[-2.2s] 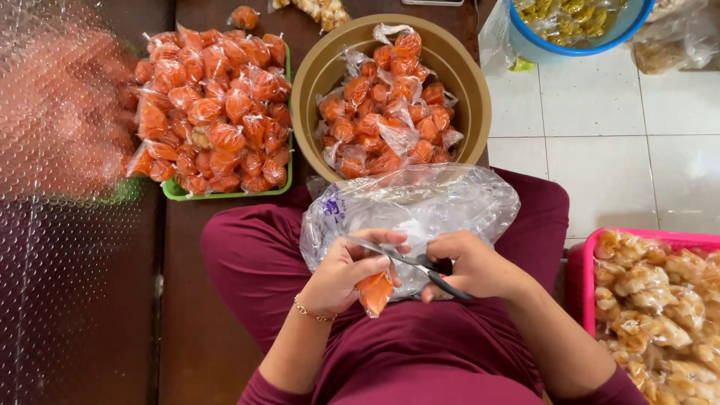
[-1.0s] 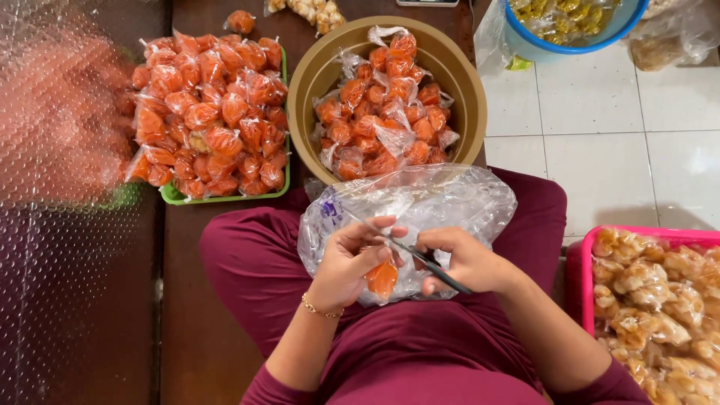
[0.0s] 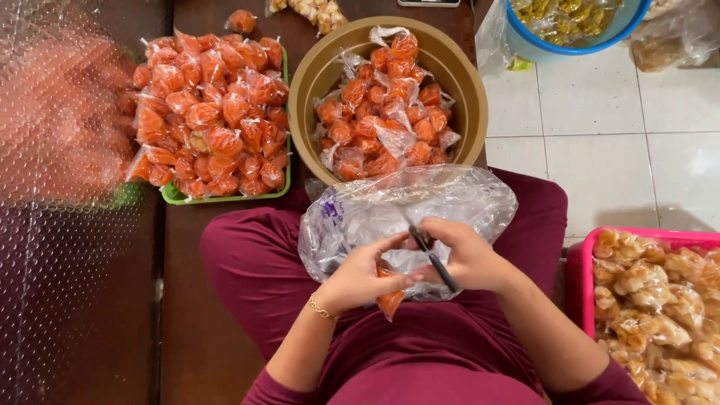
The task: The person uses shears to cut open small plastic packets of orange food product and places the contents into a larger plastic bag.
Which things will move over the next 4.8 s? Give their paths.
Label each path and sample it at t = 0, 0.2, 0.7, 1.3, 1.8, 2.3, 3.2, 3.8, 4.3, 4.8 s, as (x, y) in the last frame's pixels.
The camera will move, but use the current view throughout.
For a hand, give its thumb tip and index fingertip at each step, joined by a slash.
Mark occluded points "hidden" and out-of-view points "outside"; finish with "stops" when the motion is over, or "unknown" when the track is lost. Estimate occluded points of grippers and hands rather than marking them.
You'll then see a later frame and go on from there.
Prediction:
black-handled shears: (423, 243) (422, 229) (391, 232) (404, 204) (377, 37) (387, 60) (411, 230) (403, 224) (430, 211) (475, 176)
small orange food packet: (389, 297) (386, 294) (356, 286) (354, 266) (384, 290) (377, 273) (280, 172) hidden hidden hidden
small orange food packet: (404, 46) (404, 46) (404, 46) (404, 46) (404, 46) (399, 118) (391, 253) (385, 238) (407, 252) (411, 267)
left hand: (410, 283)/(409, 233) (410, 275)/(400, 226) (378, 270)/(363, 211) (358, 235)/(361, 226) (394, 260)/(397, 254) (382, 245)/(381, 237) (287, 166)/(269, 157) (272, 137)/(252, 108) (410, 258)/(396, 239) (412, 253)/(428, 247)
right hand: (407, 278)/(413, 250) (401, 271)/(401, 235) (379, 255)/(383, 235) (408, 231)/(412, 213) (394, 62)/(399, 34) (400, 66)/(413, 59) (402, 256)/(406, 239) (390, 247)/(396, 232) (404, 227)/(413, 209) (437, 206)/(449, 190)

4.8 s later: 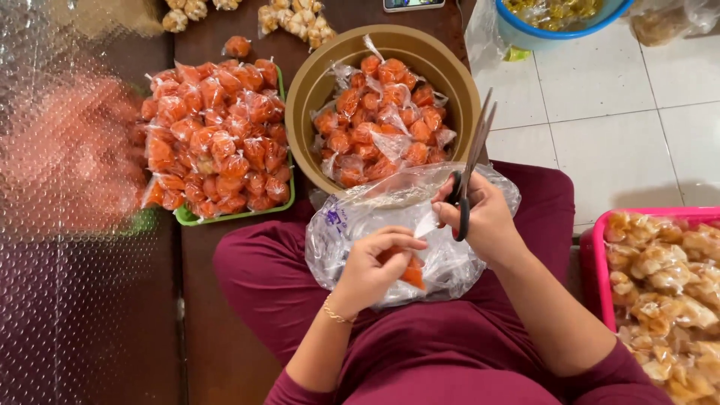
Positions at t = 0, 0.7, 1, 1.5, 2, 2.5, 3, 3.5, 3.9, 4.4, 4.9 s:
black-handled shears: (468, 174) (434, 260) (425, 262) (428, 253) (378, 131) (454, 98) (485, 163) (436, 158) (454, 233) (420, 251) (420, 253)
small orange food packet: (409, 270) (360, 278) (380, 292) (396, 286) (391, 290) (277, 194) hidden hidden hidden hidden hidden
small orange food packet: hidden hidden hidden hidden hidden (393, 152) (405, 200) (389, 247) (354, 262) (377, 282) (378, 282)
left hand: (411, 256)/(426, 248) (359, 261)/(370, 220) (384, 273)/(401, 233) (398, 266)/(407, 231) (396, 271)/(405, 245) (261, 192)/(262, 186) (245, 141)/(236, 122) (413, 253)/(398, 230) (359, 257)/(358, 206) (383, 267)/(400, 218) (383, 264)/(406, 218)
right hand: (433, 207)/(444, 191) (439, 290)/(438, 275) (433, 294)/(431, 275) (428, 285)/(444, 272) (391, 160)/(396, 133) (407, 128)/(422, 122) (429, 207)/(439, 191) (404, 194)/(415, 179) (441, 251)/(447, 246) (424, 288)/(424, 263) (427, 292)/(432, 268)

